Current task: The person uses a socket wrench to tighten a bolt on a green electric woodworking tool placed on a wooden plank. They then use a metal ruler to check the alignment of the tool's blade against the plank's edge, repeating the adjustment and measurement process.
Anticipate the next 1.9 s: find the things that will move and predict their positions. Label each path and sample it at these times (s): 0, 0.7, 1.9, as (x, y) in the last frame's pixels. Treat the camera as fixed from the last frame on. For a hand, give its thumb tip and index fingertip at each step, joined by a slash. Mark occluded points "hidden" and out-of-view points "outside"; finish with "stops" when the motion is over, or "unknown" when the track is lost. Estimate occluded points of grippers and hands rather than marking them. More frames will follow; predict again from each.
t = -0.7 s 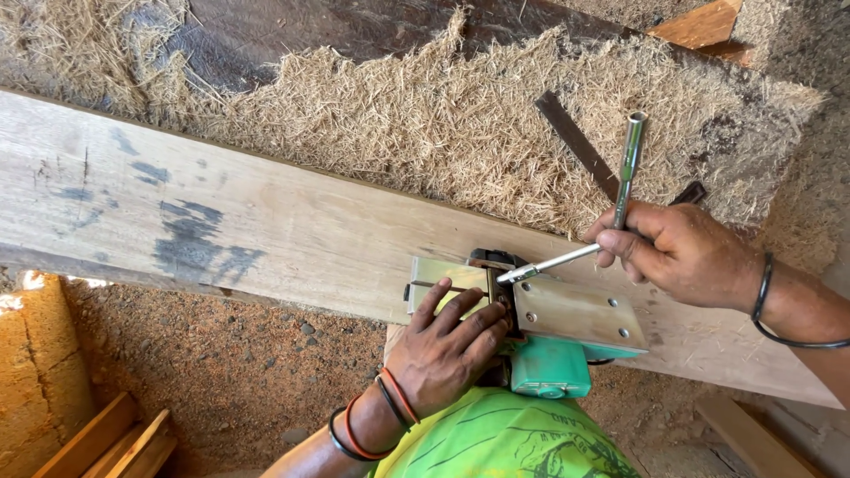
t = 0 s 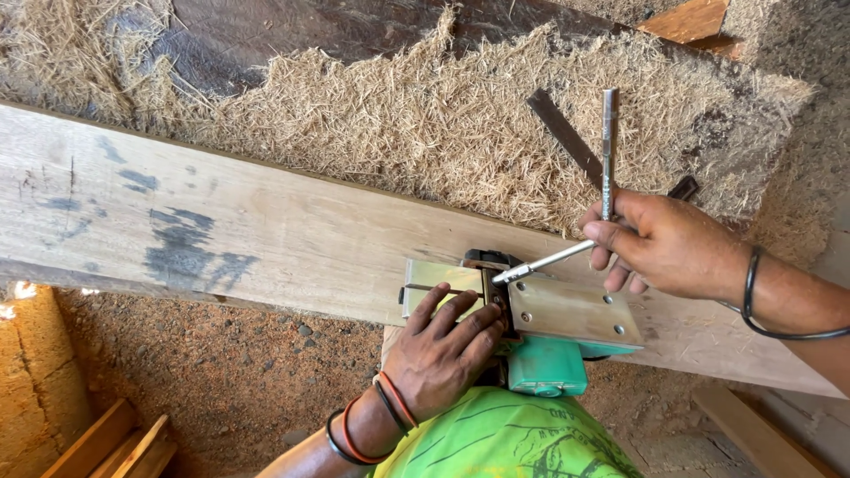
three-way metal socket wrench: (606, 232) (652, 227) (625, 271)
right hand: (587, 226)/(585, 233) (624, 247)/(615, 234) (631, 298)/(594, 275)

